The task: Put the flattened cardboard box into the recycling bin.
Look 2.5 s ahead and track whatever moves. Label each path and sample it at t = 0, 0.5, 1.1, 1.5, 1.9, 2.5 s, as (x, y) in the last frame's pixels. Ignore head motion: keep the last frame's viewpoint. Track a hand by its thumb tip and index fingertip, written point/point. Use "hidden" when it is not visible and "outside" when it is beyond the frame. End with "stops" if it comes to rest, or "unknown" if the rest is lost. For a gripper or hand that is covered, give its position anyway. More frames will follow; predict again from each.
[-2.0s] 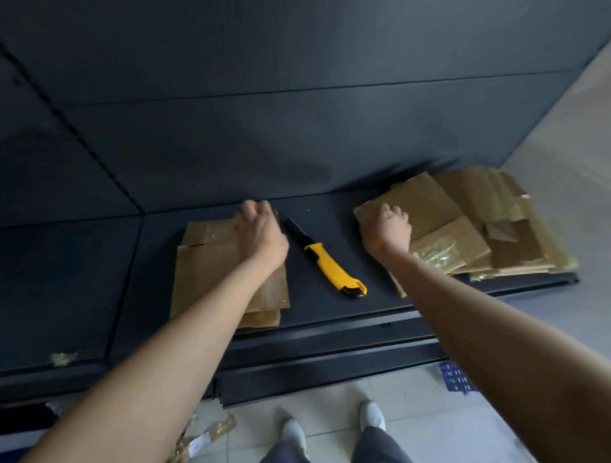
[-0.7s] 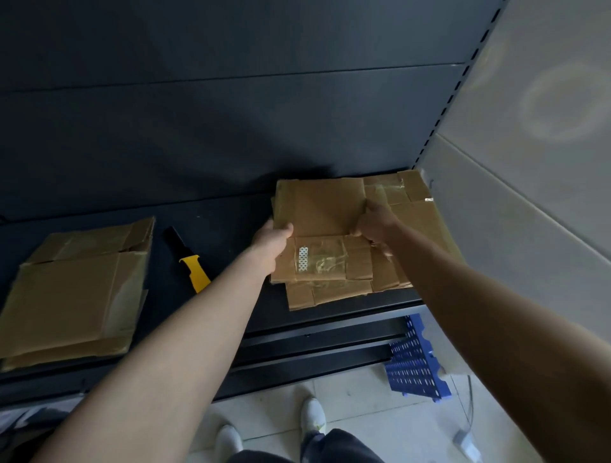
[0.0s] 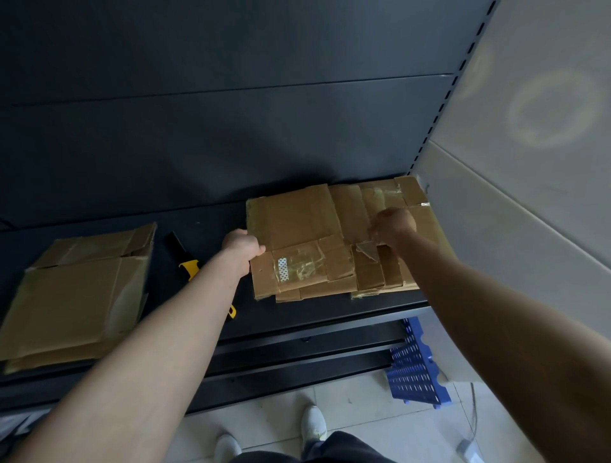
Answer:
flattened brown cardboard box: (81, 294) (81, 294) (81, 294) (101, 292) (101, 289) (55, 285)
small flattened box with patterned sticker: (298, 239) (247, 224) (218, 236) (189, 253) (191, 262) (163, 243)
left hand: (262, 249)/(258, 236) (208, 234)/(210, 212) (141, 245)/(142, 238) (68, 296)/(31, 311) (63, 284)/(44, 301) outside
right hand: (375, 223)/(375, 217) (370, 230)/(388, 226) (231, 232)/(246, 228) (200, 245)/(217, 240) (200, 254)/(213, 245) (179, 228)/(197, 228)

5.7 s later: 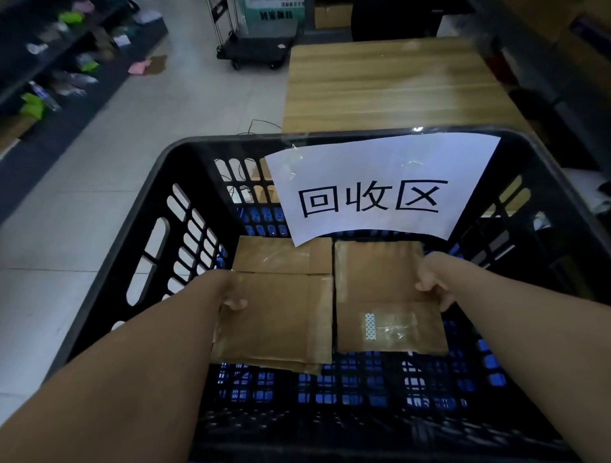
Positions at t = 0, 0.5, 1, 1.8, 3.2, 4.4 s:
flattened brown cardboard box: hidden (275, 303) (286, 340) hidden hidden hidden
small flattened box with patterned sticker: hidden (386, 295) (411, 333) hidden hidden hidden

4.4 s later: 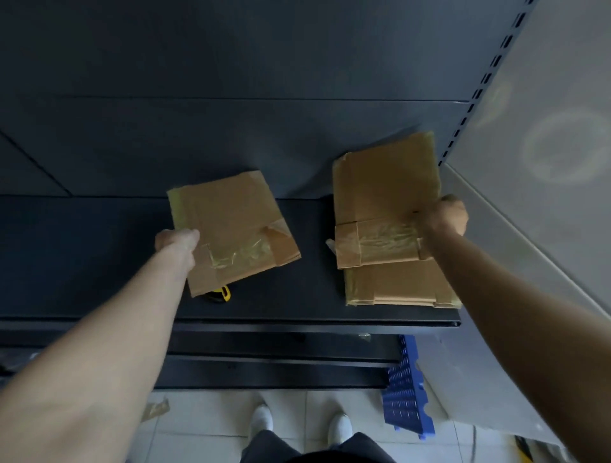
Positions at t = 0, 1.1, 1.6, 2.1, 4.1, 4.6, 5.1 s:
flattened taped box with torn flap: (232, 232) (138, 273) (105, 262) outside hidden hidden hidden
flattened taped cardboard box: (387, 202) (279, 246) (260, 220) (16, 232) hidden hidden outside
left hand: (195, 233)/(187, 235) (103, 270)/(81, 271) (64, 260)/(53, 262) outside unknown
right hand: (437, 212)/(434, 208) (291, 241)/(310, 254) (290, 213)/(296, 222) (68, 192)/(101, 184) unknown

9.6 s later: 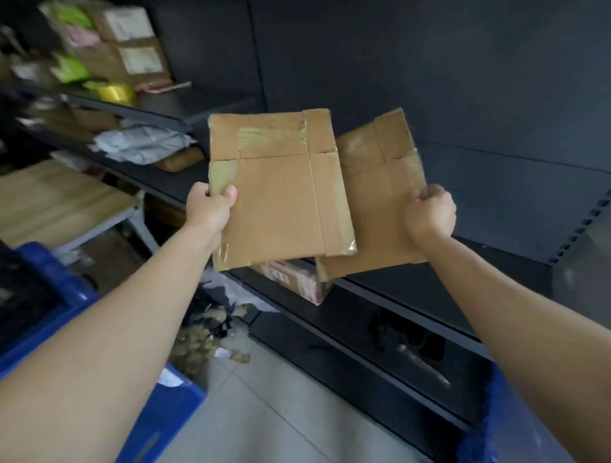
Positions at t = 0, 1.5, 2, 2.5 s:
large flattened cardboard box: (279, 186) outside outside outside
large flattened cardboard box: (374, 196) outside outside (1, 299)
left hand: (229, 183)/(223, 189) outside unknown
right hand: (421, 191)/(417, 195) outside unknown

